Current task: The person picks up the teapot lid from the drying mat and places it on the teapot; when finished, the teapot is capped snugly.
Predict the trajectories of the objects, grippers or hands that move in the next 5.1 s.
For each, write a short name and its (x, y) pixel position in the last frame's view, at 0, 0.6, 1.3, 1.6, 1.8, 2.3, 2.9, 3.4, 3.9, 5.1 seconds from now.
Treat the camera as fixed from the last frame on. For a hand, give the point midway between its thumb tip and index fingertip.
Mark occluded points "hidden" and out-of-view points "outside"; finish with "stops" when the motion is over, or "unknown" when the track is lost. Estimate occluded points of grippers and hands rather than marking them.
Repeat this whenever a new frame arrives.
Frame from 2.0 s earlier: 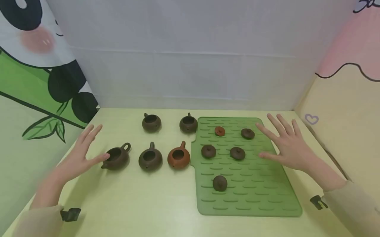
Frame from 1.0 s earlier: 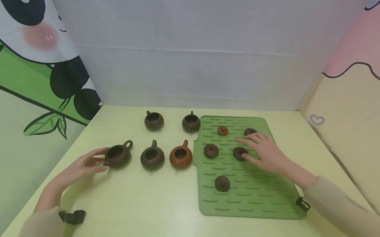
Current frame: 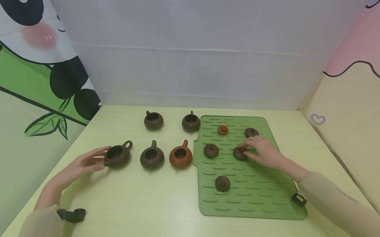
dark brown teapot lid: (240, 153) (240, 153) (220, 130) (194, 120) (175, 117) (135, 122) (112, 145) (113, 151) stops
right hand: (236, 150) (236, 150) (216, 127) (189, 117) (172, 114) (132, 118) (109, 140) (109, 147) (108, 149) (121, 129)

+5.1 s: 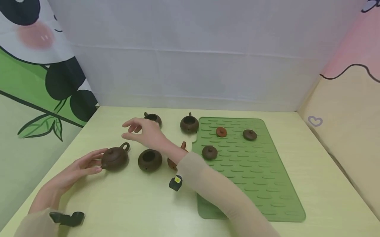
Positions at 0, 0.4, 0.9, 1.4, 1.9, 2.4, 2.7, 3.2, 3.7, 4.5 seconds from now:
left hand: (101, 158) (100, 159) (100, 158) (100, 158) (100, 157) (88, 143) (121, 149) (137, 157) (139, 158) (140, 158)
right hand: (119, 131) (153, 112) (195, 114) (209, 153) (214, 182) (216, 186) (217, 184) (216, 185) stops

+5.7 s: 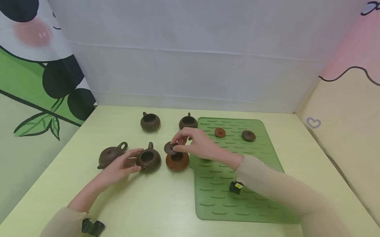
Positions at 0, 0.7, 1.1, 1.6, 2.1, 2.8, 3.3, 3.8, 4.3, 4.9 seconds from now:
dark brown teapot lid: (172, 148) (148, 148) (147, 153) (147, 156) (147, 156) (149, 156) (149, 156) (149, 156) hidden hidden
left hand: (138, 158) (138, 158) (138, 158) (138, 157) (138, 158) (138, 157) (138, 155) (159, 147) (169, 151) (168, 152)
right hand: (168, 147) (145, 146) (142, 150) (142, 154) (142, 154) (164, 128) (192, 114) (212, 112) (215, 124) (215, 131)

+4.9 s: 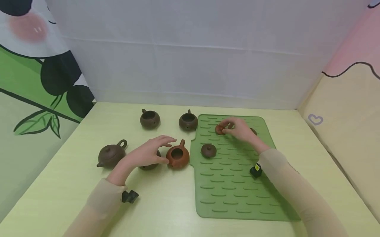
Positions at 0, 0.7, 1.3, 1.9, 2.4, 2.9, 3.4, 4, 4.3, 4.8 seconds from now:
small red clay teapot lid: (220, 130) (220, 130) (220, 130) (209, 130) (188, 138) (178, 145) (176, 151) stops
left hand: (167, 150) (167, 151) (167, 153) (167, 153) (167, 152) (167, 153) (167, 152) (167, 152) (166, 152) (157, 132)
right hand: (215, 128) (216, 129) (216, 128) (205, 128) (185, 136) (175, 144) (173, 149) (172, 152) stops

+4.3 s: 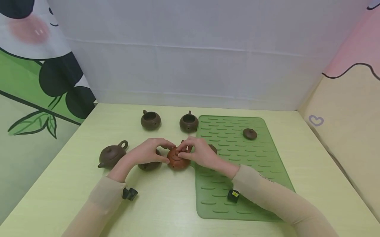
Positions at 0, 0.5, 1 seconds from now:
left hand: (167, 153) (158, 133) (146, 104)

